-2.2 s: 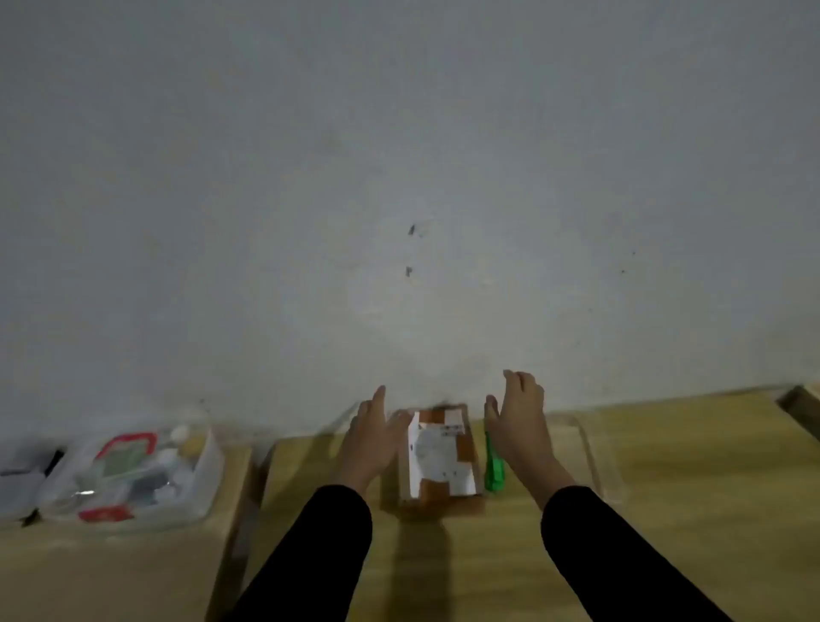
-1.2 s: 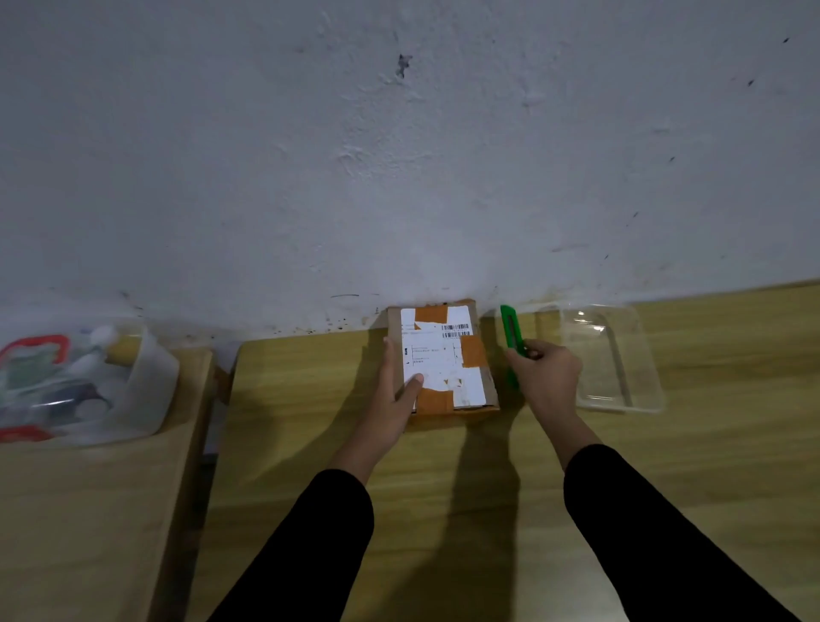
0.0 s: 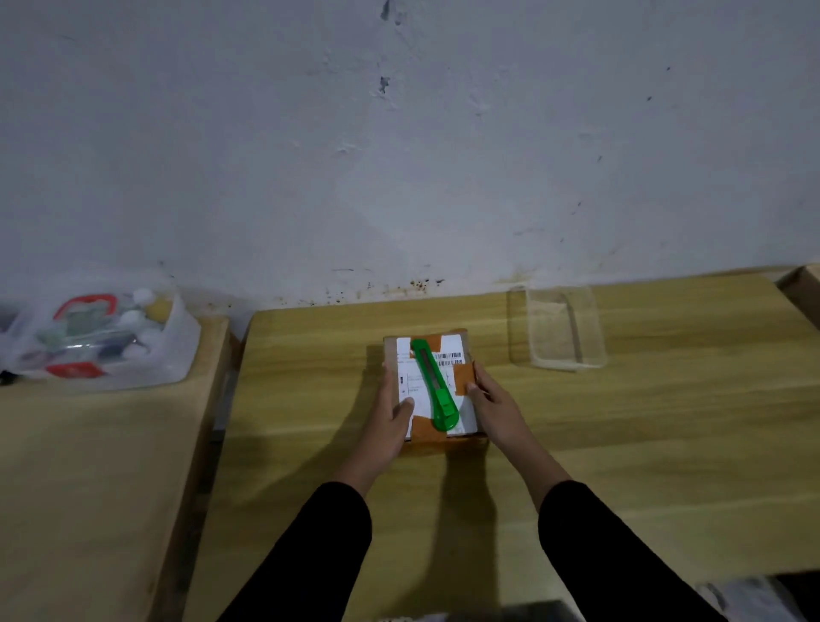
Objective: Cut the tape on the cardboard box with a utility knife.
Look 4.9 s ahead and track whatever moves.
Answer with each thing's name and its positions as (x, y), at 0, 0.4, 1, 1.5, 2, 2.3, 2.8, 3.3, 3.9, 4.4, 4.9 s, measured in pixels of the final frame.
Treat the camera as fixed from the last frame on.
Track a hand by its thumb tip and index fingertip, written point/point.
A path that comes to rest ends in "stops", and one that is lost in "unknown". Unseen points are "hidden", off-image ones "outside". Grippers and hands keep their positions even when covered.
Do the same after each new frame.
cardboard box with orange tape: (433, 387) (457, 466) (460, 460) (433, 429) (414, 403) (411, 400) (409, 398) (413, 400) (416, 405) (427, 414) (456, 420)
green utility knife: (434, 383) (434, 383) (481, 430) (505, 409) (502, 386) (482, 378) (476, 371) (489, 386) (517, 436) (524, 415) (531, 413)
left hand: (413, 397)/(389, 355) (432, 472)/(407, 425) (432, 465)/(412, 421) (390, 423)/(361, 399) (368, 390)/(343, 371) (363, 388)/(342, 368) (365, 388)/(343, 365) (363, 387)/(344, 365) (365, 391)/(346, 367) (400, 395)/(389, 362) (448, 421)/(405, 386)
right hand: (468, 379)/(473, 358) (486, 442)/(493, 411) (485, 451)/(490, 429) (509, 418)/(506, 394) (508, 399)/(508, 377) (486, 384)/(489, 363) (482, 381)/(484, 359) (496, 394)/(495, 372) (526, 447)/(523, 423) (531, 427)/(535, 405) (541, 426)/(545, 405)

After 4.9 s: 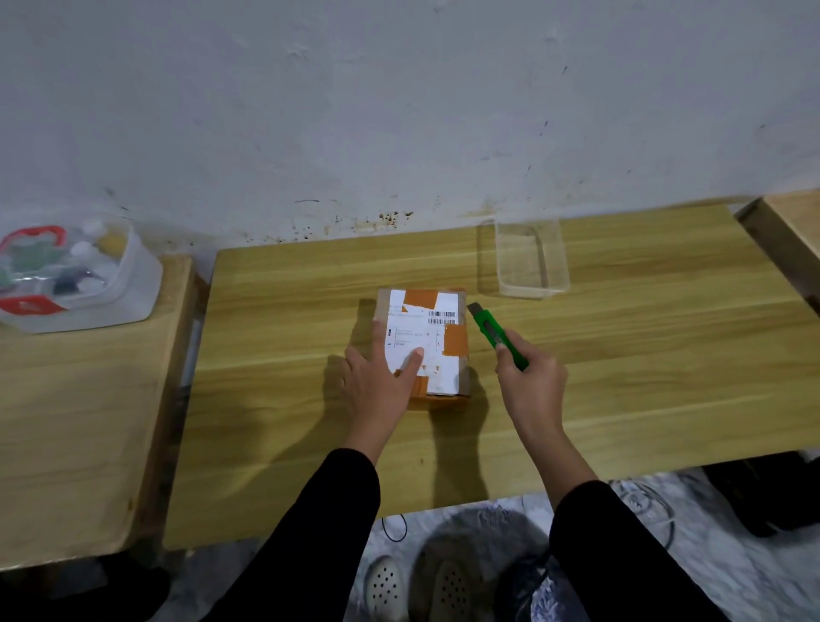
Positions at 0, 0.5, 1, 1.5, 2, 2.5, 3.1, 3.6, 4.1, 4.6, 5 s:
cardboard box with orange tape: (423, 342) (422, 342) (420, 345) (420, 345) (422, 345) (422, 348) (403, 325) (410, 334) (408, 334) (409, 335) (413, 339)
green utility knife: (497, 336) (497, 342) (494, 343) (495, 362) (511, 405) (511, 347) (496, 345) (491, 343) (480, 338) (488, 377) (518, 360)
left hand: (416, 347)/(373, 316) (416, 345)/(376, 315) (414, 348)/(369, 322) (413, 347)/(366, 324) (414, 347)/(368, 325) (436, 330)/(430, 290) (394, 331)/(355, 304) (404, 341)/(360, 318) (404, 339)/(359, 318) (402, 338)/(358, 317) (395, 361)/(358, 332)
right hand: (505, 345)/(509, 327) (504, 349)/(506, 331) (503, 351)/(505, 333) (505, 373)/(505, 353) (520, 416)/(521, 392) (517, 357)/(518, 338) (502, 354)/(503, 337) (498, 351)/(501, 332) (490, 345)/(486, 331) (498, 390)/(492, 366) (521, 369)/(528, 349)

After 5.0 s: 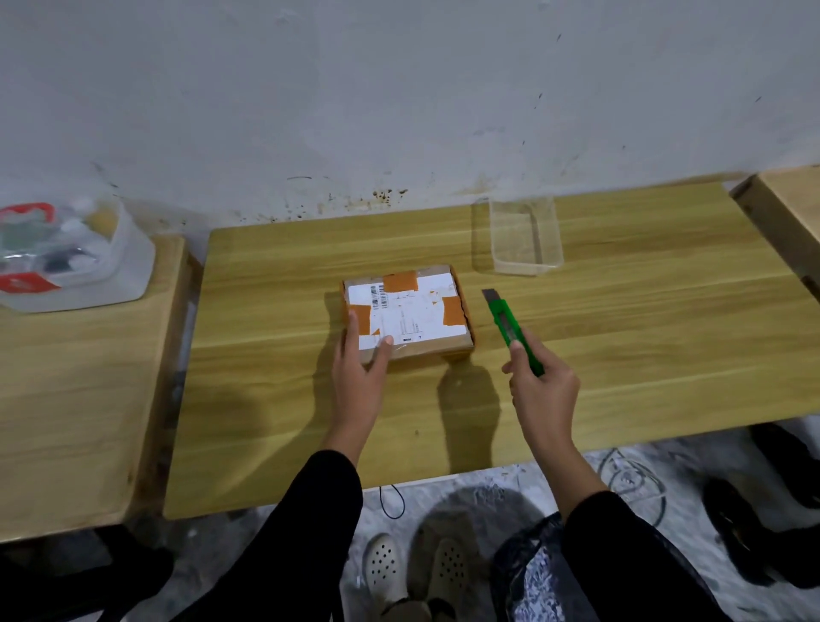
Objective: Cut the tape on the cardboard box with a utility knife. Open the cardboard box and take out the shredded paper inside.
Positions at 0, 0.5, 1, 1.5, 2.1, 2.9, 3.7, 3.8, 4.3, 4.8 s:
cardboard box with orange tape: (407, 313) (375, 303) (368, 285) (370, 280) (369, 281) (364, 308) (372, 352) (372, 353) (373, 354) (375, 348)
green utility knife: (511, 332) (488, 322) (458, 273) (437, 227) (439, 227) (441, 238) stops
left hand: (389, 335)/(352, 306) (326, 290)/(300, 281) (314, 249)/(301, 235) (324, 241)/(314, 224) (321, 241)/(307, 224) (297, 318)/(283, 307) (308, 354)/(300, 328) (308, 354)/(300, 328) (311, 357)/(302, 332) (315, 350)/(294, 310)
right hand: (515, 340)/(522, 322) (490, 334)/(497, 313) (460, 280)/(467, 262) (440, 233)/(447, 221) (442, 232)/(453, 223) (426, 285)/(424, 280) (417, 381)/(415, 373) (414, 383)/(412, 375) (412, 375)/(415, 378) (402, 270)/(403, 279)

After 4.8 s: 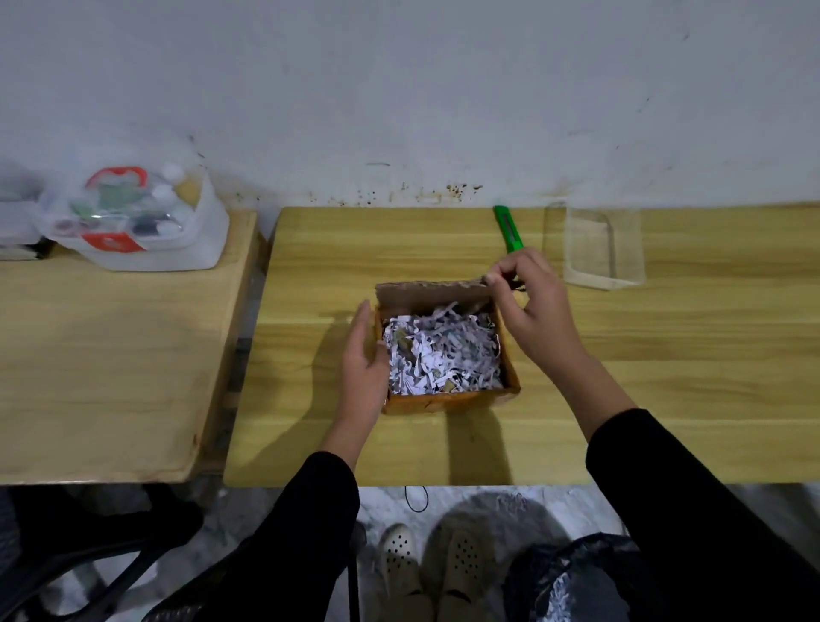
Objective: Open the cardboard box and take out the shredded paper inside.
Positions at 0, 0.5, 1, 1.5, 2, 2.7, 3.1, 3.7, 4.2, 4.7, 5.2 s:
large bunch of shredded white paper: (442, 353) (442, 353) (442, 353) (453, 357) (446, 359) (450, 357) (454, 355) (466, 331) (649, 318) (647, 373) (660, 376)
left hand: (383, 343)/(366, 300) (398, 289)/(365, 244) (416, 292)/(394, 253) (442, 354)/(444, 301) (428, 396)/(445, 325) (437, 382)/(440, 327) (428, 368)/(444, 324) (436, 339)/(457, 292) (615, 316)/(649, 274) (643, 385)/(651, 329) (640, 375)/(642, 329)
right hand: (492, 275)/(489, 284) (478, 231)/(486, 195) (495, 292)/(500, 259) (471, 360)/(484, 318) (443, 398)/(468, 322) (452, 381)/(455, 328) (460, 382)/(460, 322) (471, 356)/(475, 286) (653, 341)/(656, 283) (658, 396)/(662, 340) (691, 391)/(705, 341)

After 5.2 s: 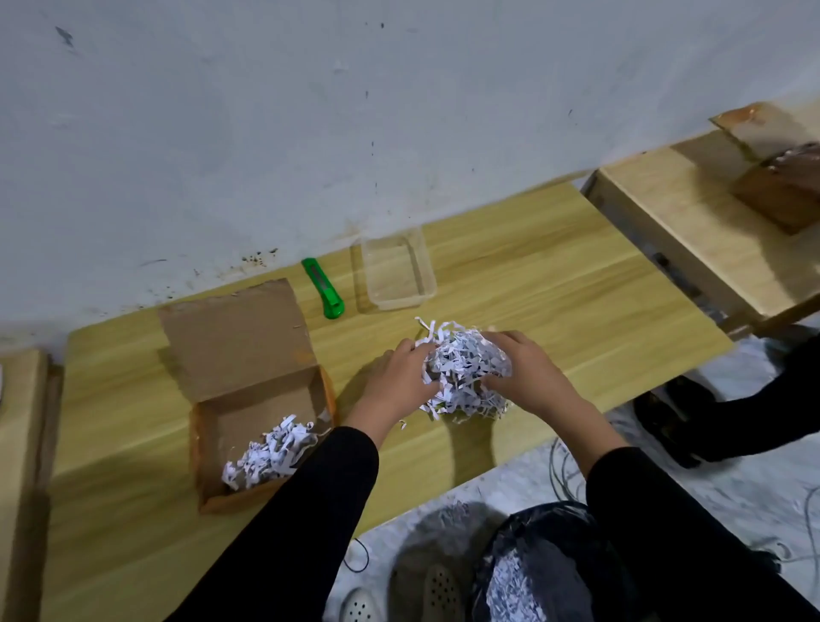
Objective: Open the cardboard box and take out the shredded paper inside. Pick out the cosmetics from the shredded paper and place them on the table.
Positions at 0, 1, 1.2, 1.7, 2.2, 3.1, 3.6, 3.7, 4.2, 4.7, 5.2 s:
cardboard box with orange tape: (259, 418) (268, 418) (273, 414) (274, 413) (276, 411) (279, 410) (278, 409) (277, 410) (267, 412) stops
small clump of shredded white paper: (272, 454) (272, 454) (273, 451) (268, 452) (249, 439) (246, 456) (258, 445) (261, 430) (355, 344) (507, 344) hidden
slim beige cosmetic boxes: hidden hidden hidden hidden hidden hidden hidden hidden hidden (454, 375) (432, 365)
left hand: (441, 379)/(435, 336) (186, 422)/(187, 400) (191, 422)/(189, 398) (189, 421)/(192, 397) (189, 419)/(193, 397) (194, 421)/(198, 400) (191, 419)/(197, 397) (190, 419)/(194, 398) (210, 386)/(209, 369) (434, 364)/(417, 335) (394, 359)/(389, 336)
right hand: (482, 378)/(483, 329) (299, 427)/(300, 404) (301, 429)/(308, 415) (300, 440)/(289, 435) (262, 437)/(256, 420) (233, 479)/(216, 453) (251, 466)/(238, 453) (243, 453)/(245, 438) (339, 360)/(338, 349) (514, 358)/(505, 335) (450, 361)/(448, 347)

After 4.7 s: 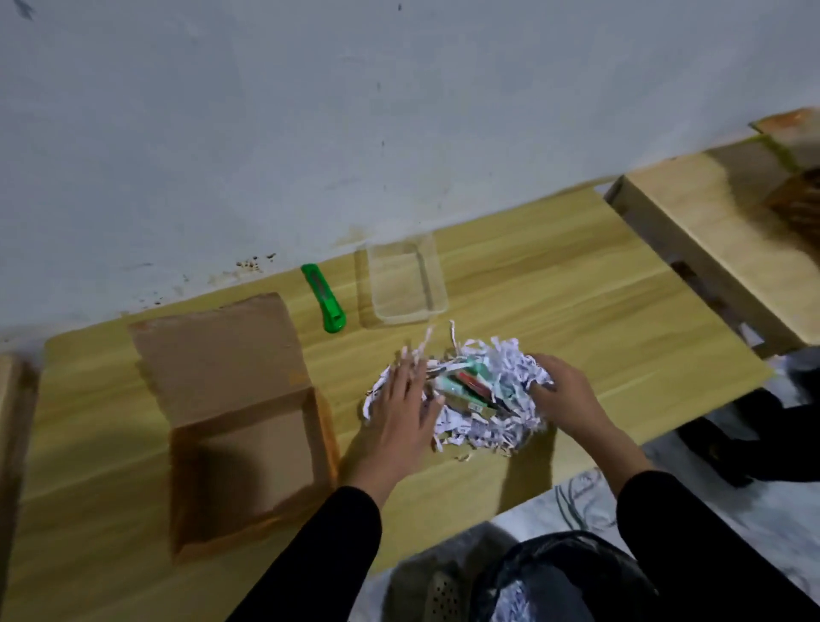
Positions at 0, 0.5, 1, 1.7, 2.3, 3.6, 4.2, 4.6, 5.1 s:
large bunch of shredded white paper: (461, 395) (467, 397) (464, 396) (466, 399) (466, 399) (466, 399) (482, 394) (471, 400) (464, 411)
slim beige cosmetic boxes: (464, 404) (439, 393) (455, 376) (476, 301) stops
mint green bottle with slim brown cosmetic box: (469, 382) (469, 382) (469, 382) (469, 382) (469, 382) (462, 317) (472, 329) stops
left hand: (442, 392)/(423, 355) (396, 382)/(392, 355) (396, 389)/(386, 358) (398, 388)/(387, 361) (402, 390)/(390, 359) (396, 396)/(389, 368) (400, 379)/(385, 355) (444, 403)/(430, 365) (446, 412)/(443, 375)
right hand: (531, 386)/(521, 359) (460, 390)/(457, 373) (472, 390)/(470, 365) (490, 304)/(489, 292) (469, 355)/(473, 351) (458, 326)/(454, 300) (538, 339)/(550, 319) (480, 395)/(505, 349) (454, 442)/(473, 377)

